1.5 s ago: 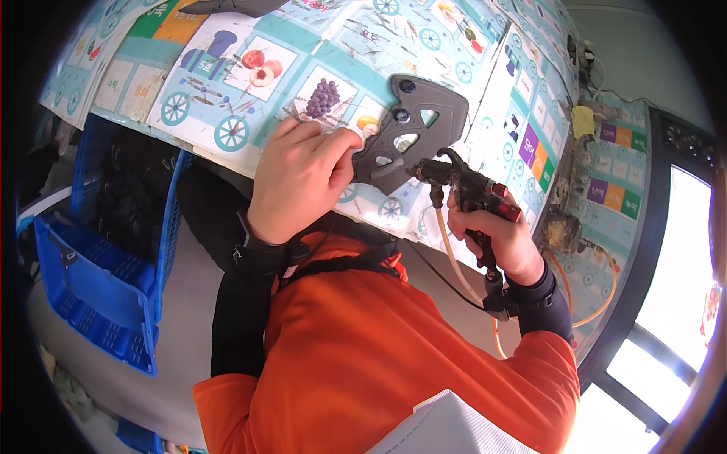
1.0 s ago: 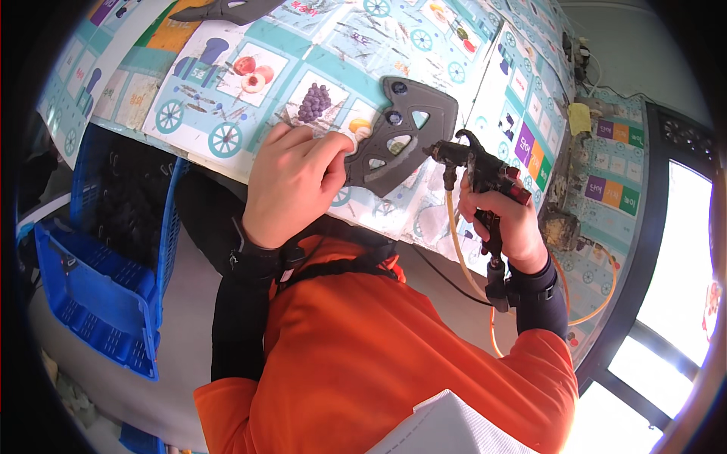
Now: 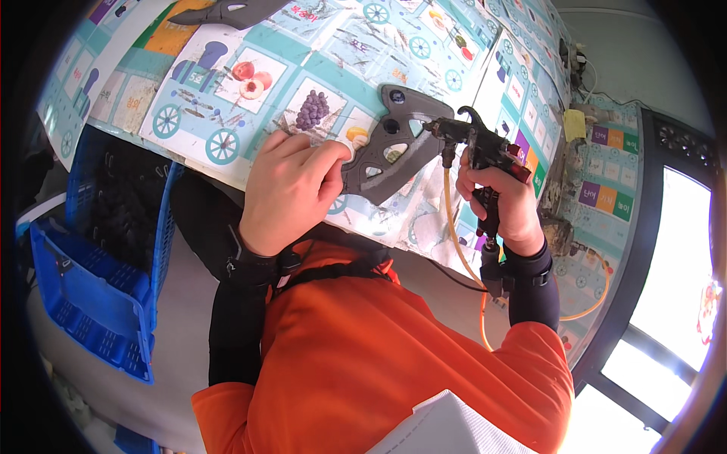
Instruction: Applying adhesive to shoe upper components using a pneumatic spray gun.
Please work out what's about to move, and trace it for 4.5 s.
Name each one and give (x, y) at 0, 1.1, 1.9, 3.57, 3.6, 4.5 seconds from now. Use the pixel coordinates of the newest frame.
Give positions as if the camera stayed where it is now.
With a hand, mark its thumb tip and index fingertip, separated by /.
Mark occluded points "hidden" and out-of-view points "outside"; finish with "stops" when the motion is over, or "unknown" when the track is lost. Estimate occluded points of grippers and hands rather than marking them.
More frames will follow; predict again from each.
black and red pneumatic spray gun: (486, 148) (467, 173) (457, 196) (504, 164) stops
gray shoe upper piece with cutouts: (401, 141) (400, 141) (399, 141) (410, 177) (411, 180) (416, 196)
left hand: (330, 164)/(341, 158) (333, 165)/(343, 159) (333, 164)/(339, 160) (266, 204)/(280, 178) (264, 207)/(278, 180) (272, 250)/(280, 214)
right hand: (475, 172)/(465, 164) (455, 203)/(445, 190) (446, 223)/(440, 214) (451, 218)/(422, 198) (453, 220)/(423, 199) (443, 226)/(425, 206)

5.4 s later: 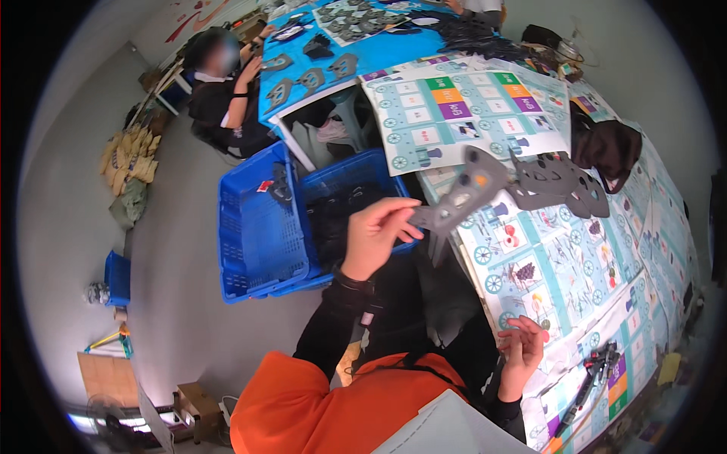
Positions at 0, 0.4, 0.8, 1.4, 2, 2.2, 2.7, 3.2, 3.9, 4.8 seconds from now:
black and red pneumatic spray gun: (598, 369) (598, 369) (598, 369) (598, 369) (598, 369) (598, 369) (606, 364) (623, 375) (567, 347) (573, 350)
gray shoe upper piece with cutouts: (466, 193) (430, 72) (418, 91) stops
gray shoe upper piece with cutouts: (545, 177) (545, 177) (545, 177) (545, 177) (545, 177) (545, 177) (554, 179) (575, 316) (561, 314) (560, 314)
colorful train picture poster sheet: (471, 111) (471, 111) (471, 111) (471, 111) (485, 106) (488, 113) (497, 159) stops
left hand: (408, 212)/(417, 203) (377, 68)/(383, 65) (384, 86)/(385, 86) (383, 94)/(363, 98) (414, 136)/(411, 139) (410, 143)/(396, 146) (541, 162)/(535, 155) (548, 298)/(546, 291) (530, 303)/(536, 294) (529, 302)/(536, 295)
right hand: (517, 332)/(523, 317) (520, 333)/(521, 324) (520, 335)/(520, 328) (521, 334)/(520, 327) (522, 343)/(523, 337) (551, 366)/(551, 360) (596, 371)/(618, 364) (606, 392)/(614, 374) (549, 356)/(547, 350) (555, 363)/(554, 355)

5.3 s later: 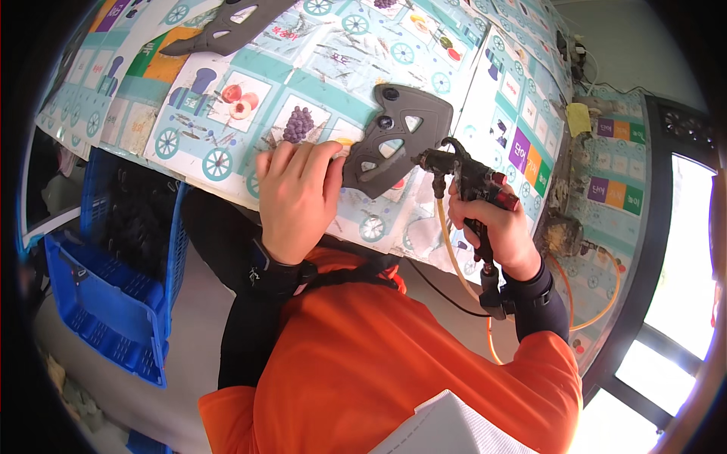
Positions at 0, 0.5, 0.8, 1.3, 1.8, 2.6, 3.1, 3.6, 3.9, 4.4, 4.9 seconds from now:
black and red pneumatic spray gun: (477, 182) (492, 160) (492, 152) (479, 146) (480, 171) (476, 168) (456, 177) (453, 186) (446, 194) (500, 156) (478, 153)
gray shoe upper piece with cutouts: (395, 137) (397, 136) (396, 135) (392, 135) (392, 138) (388, 139) (386, 137) (381, 140) (377, 142) (346, 195) (83, 58)
left hand: (338, 160)/(337, 149) (337, 159)/(336, 148) (337, 158)/(336, 147) (337, 159)/(336, 148) (337, 159)/(337, 148) (338, 160)/(338, 149) (338, 159)/(337, 148) (338, 160)/(336, 147) (338, 159)/(337, 148) (318, 155)/(314, 140) unknown
right hand: (462, 208)/(452, 193) (476, 185)/(470, 178) (476, 176)/(471, 171) (464, 170)/(457, 164) (465, 197)/(456, 181) (460, 194)/(453, 179) (443, 202)/(438, 200) (437, 214)/(427, 198) (430, 222)/(418, 208) (488, 175)/(497, 156) (463, 167)/(491, 153)

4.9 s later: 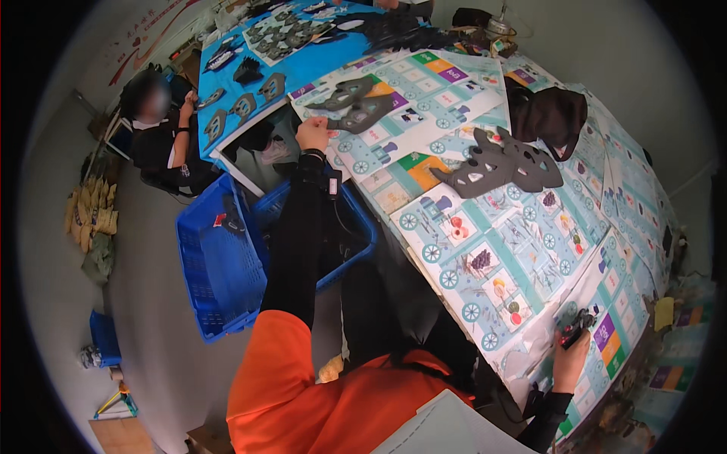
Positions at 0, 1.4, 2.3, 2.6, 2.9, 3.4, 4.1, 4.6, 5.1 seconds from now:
black and red pneumatic spray gun: (574, 328) (602, 351) (530, 342) (530, 342) (541, 340) (558, 333) (571, 319) (563, 314) (560, 328)
gray shoe upper piece with cutouts: (363, 113) (408, 142) stops
gray shoe upper piece with cutouts: (479, 173) (540, 291) (524, 285) stops
left hand: (328, 118)/(328, 119) (504, 283)/(507, 275) (483, 293)/(489, 285) stops
right hand: (560, 334)/(582, 328) (589, 377)/(585, 360) (516, 358)/(519, 335) (516, 357)/(517, 337) (526, 358)/(527, 336) (544, 351)/(544, 337) (558, 333)/(556, 324) (549, 330)/(548, 318) (545, 343)/(545, 330)

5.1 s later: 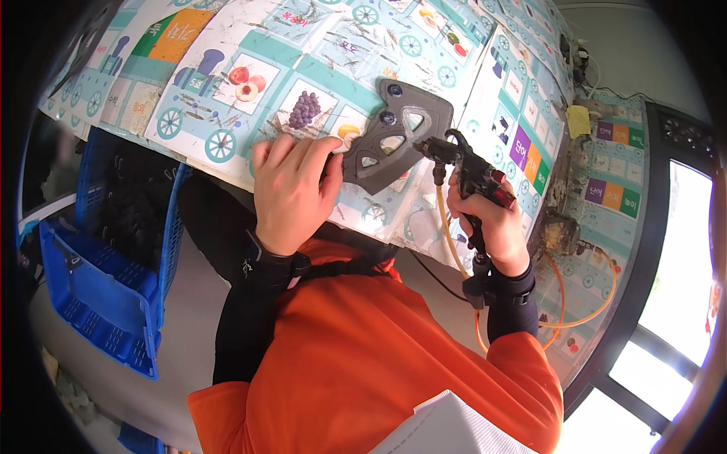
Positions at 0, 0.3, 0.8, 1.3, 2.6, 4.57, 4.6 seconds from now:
black and red pneumatic spray gun: (476, 175) (461, 172) (461, 194) (438, 192) (495, 151) (596, 198) (598, 202)
gray shoe upper piece with cutouts: (396, 134) (396, 134) (396, 134) (395, 132) hidden (109, 40) (109, 40)
gray shoe upper piece with cutouts: outside outside outside outside outside (389, 92) (394, 101)
right hand: (461, 202)/(452, 180) (449, 201)/(438, 180) (448, 224)/(437, 197) (430, 226)/(415, 199) (475, 167)/(497, 151) (584, 219)/(582, 187) (588, 216)/(584, 183)

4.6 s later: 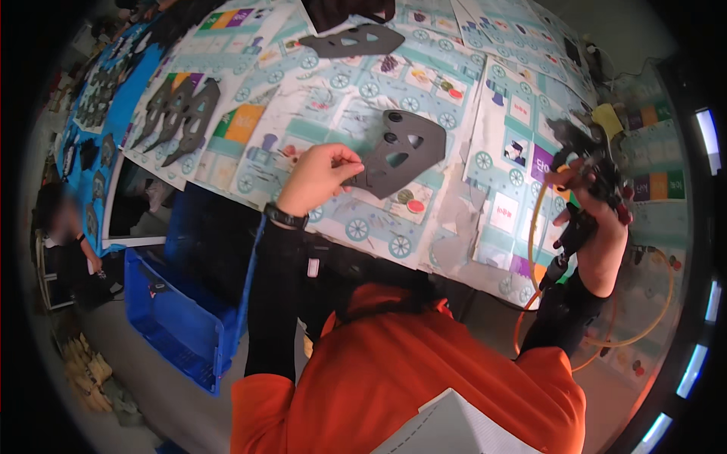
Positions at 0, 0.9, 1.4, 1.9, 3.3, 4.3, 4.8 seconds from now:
black and red pneumatic spray gun: (595, 179) (451, 214) (443, 218) (444, 213) (480, 164) (463, 177) (454, 183)
gray shoe upper piece with cutouts: (400, 152) (396, 171) (392, 169) hidden (395, 169) stops
left hand: (359, 169)/(356, 167) (365, 209)/(349, 205) (362, 203)/(349, 203) unknown
right hand: (587, 198)/(575, 167) (443, 241)/(433, 223) (432, 245)/(427, 224) (431, 239)/(428, 227) (472, 188)/(466, 182) unknown

